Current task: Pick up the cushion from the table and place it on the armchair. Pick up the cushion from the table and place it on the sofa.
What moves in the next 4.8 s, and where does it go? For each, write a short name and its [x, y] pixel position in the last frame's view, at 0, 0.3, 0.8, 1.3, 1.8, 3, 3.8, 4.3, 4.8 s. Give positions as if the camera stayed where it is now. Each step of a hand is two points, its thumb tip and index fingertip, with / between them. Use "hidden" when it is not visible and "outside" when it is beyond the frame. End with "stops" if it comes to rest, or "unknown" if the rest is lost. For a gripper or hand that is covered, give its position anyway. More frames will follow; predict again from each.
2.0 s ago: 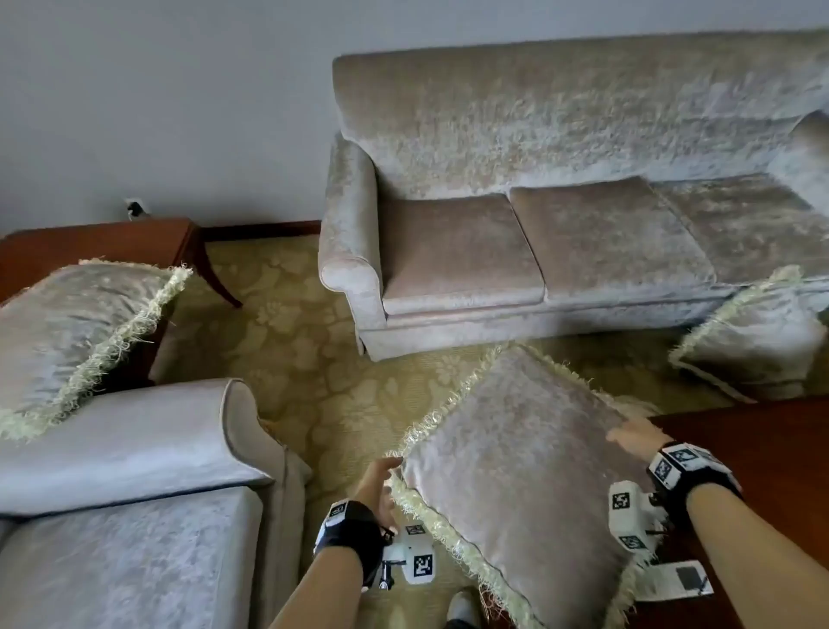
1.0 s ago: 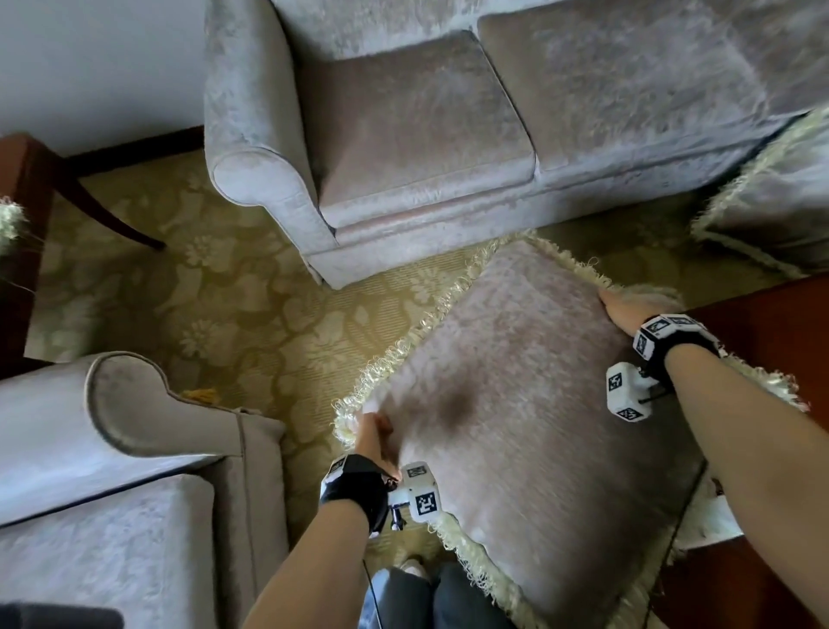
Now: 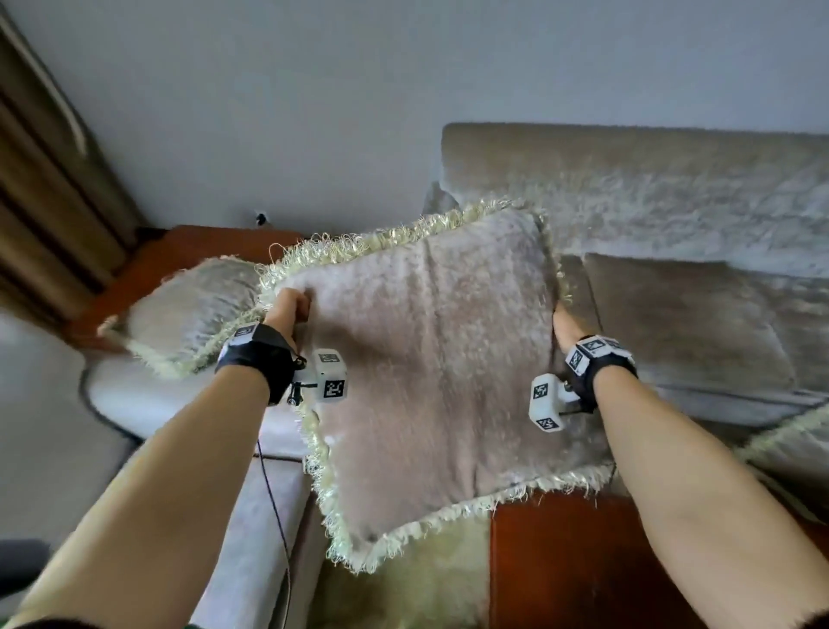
fringed beige velvet cushion: [434, 370] [232, 358] outside outside [0, 534] outside [11, 542] outside outside
left hand: [303, 309]/[292, 309] outside outside outside outside outside outside outside [116, 306]/[121, 319]
right hand: [548, 293]/[551, 320] [354, 258]/[372, 276] [45, 339]/[90, 369] [48, 416]/[85, 427] [59, 424]/[93, 430] outside [139, 472]/[143, 448] [65, 394]/[74, 369] [200, 257]/[214, 250]

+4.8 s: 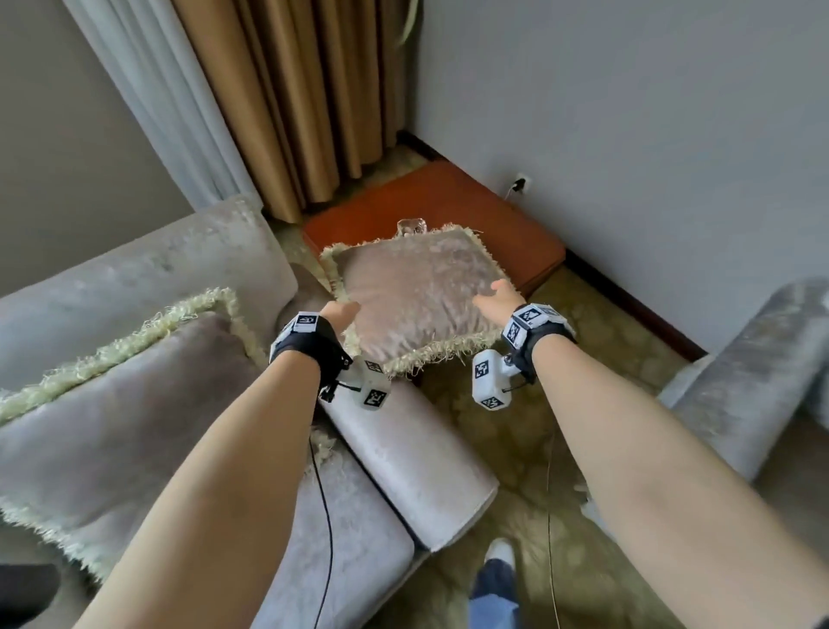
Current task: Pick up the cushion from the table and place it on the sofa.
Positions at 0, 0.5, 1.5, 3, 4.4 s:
fringed beige velvet cushion: [414, 293] [414, 293] [426, 294] outside outside
left hand: [357, 310]/[352, 319] [380, 259]/[371, 275] [369, 238]/[348, 275] outside outside
right hand: [478, 299]/[495, 288] [511, 252]/[522, 247] [496, 226]/[502, 249] outside outside

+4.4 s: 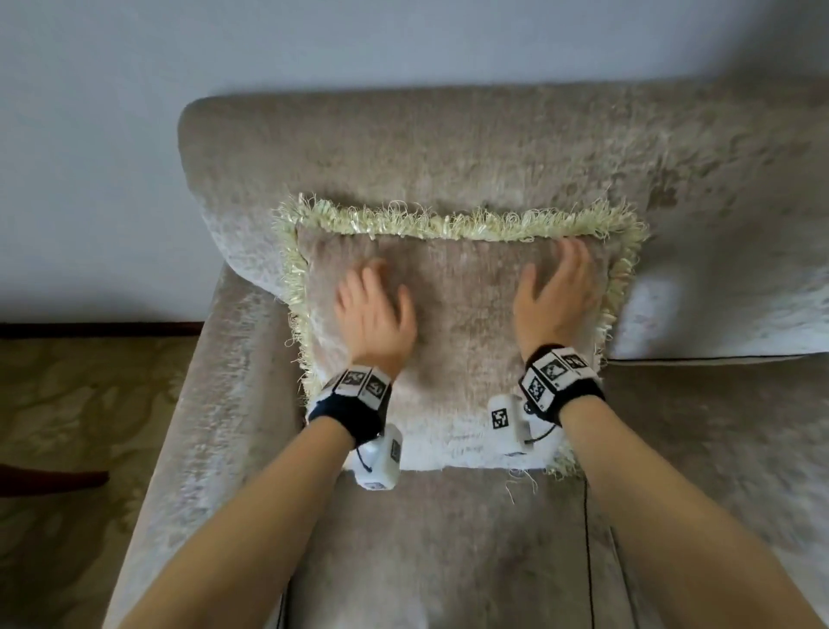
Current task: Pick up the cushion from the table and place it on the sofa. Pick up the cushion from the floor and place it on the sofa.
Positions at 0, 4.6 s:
left hand: [398, 289]/[379, 269] outside
right hand: [535, 260]/[566, 237] outside

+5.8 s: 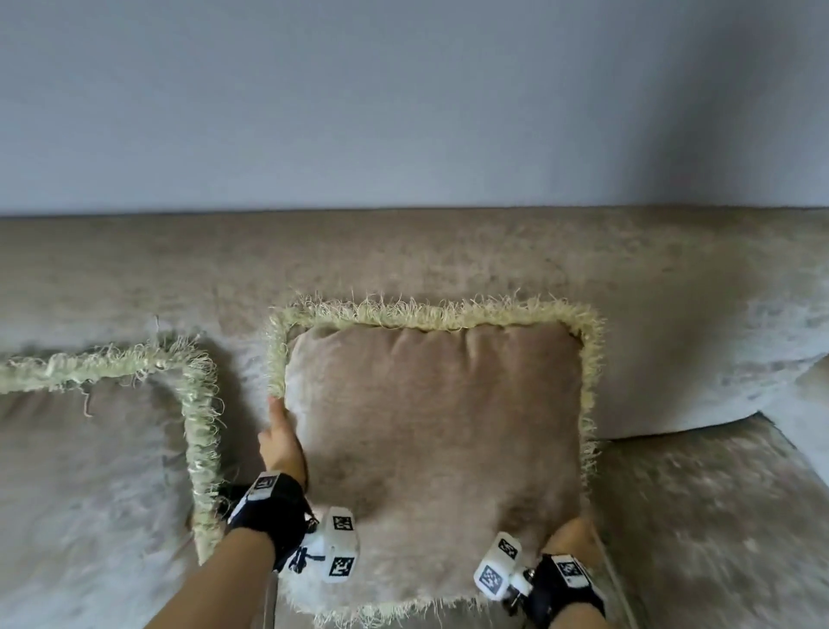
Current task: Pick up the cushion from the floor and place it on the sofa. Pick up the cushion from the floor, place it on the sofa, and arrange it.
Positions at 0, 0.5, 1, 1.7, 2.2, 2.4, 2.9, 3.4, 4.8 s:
fringed beige velvet cushion: [434, 460] [437, 453] [432, 463] [435, 450] [420, 439] [359, 465] stops
left hand: [270, 396]/[281, 419] [281, 381]/[250, 388] [309, 350]/[313, 315] [382, 507]/[361, 459] outside/[319, 599] outside/[388, 585] outside/[682, 610] outside outside
right hand: [579, 520]/[564, 529] [570, 413]/[591, 409] [514, 350]/[505, 330] [494, 500]/[522, 461] [555, 591]/[576, 578] [603, 608]/[631, 593] outside outside outside

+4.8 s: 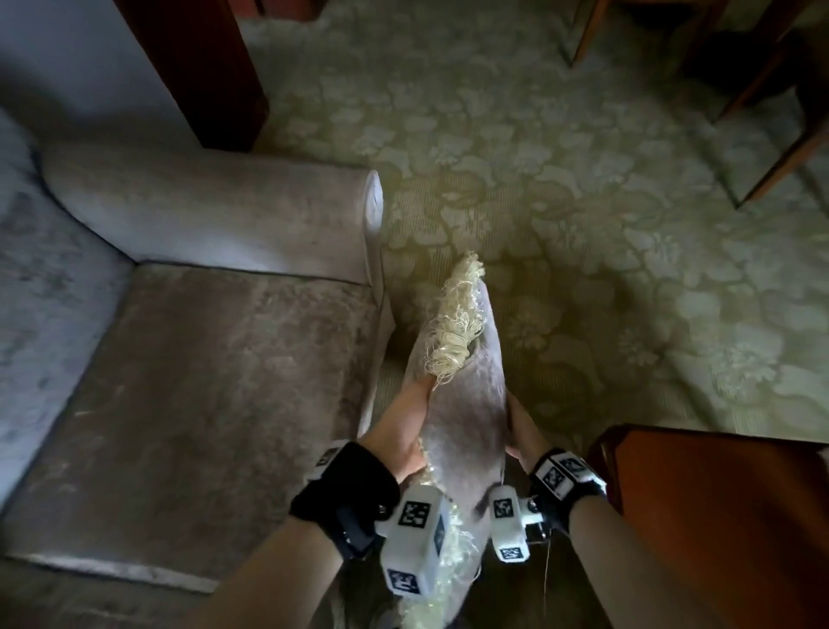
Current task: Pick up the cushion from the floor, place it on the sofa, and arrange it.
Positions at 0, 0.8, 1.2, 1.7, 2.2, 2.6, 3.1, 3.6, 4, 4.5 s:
fringed beige velvet cushion: [456, 421] outside outside outside outside outside outside outside [2, 344] outside
right hand: [499, 386]/[486, 394] outside/[217, 51] outside outside outside outside outside [42, 218]/[29, 179] [102, 238]/[134, 254] outside/[12, 171]

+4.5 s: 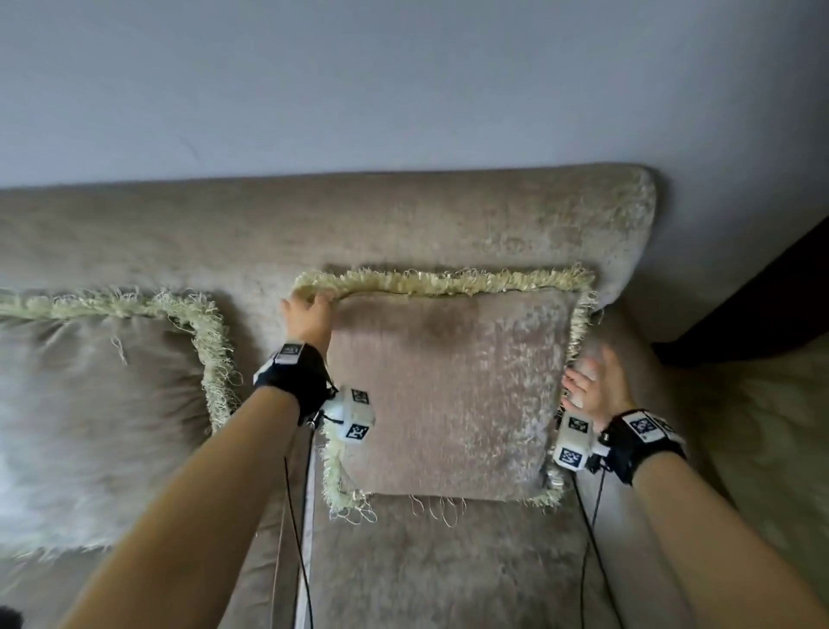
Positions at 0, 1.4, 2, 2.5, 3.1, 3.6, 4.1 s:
fringed beige velvet cushion: [447, 389] [461, 358] [446, 369] [460, 368] stops
left hand: [322, 296]/[305, 292] [330, 356]/[324, 356] [316, 353]/[303, 347] [71, 279]/[76, 283] outside outside outside
right hand: [603, 344]/[578, 357] [555, 304]/[553, 301] [538, 305]/[543, 300] [420, 223]/[468, 233] [33, 378]/[180, 338] outside/[137, 345] [103, 445]/[181, 407]

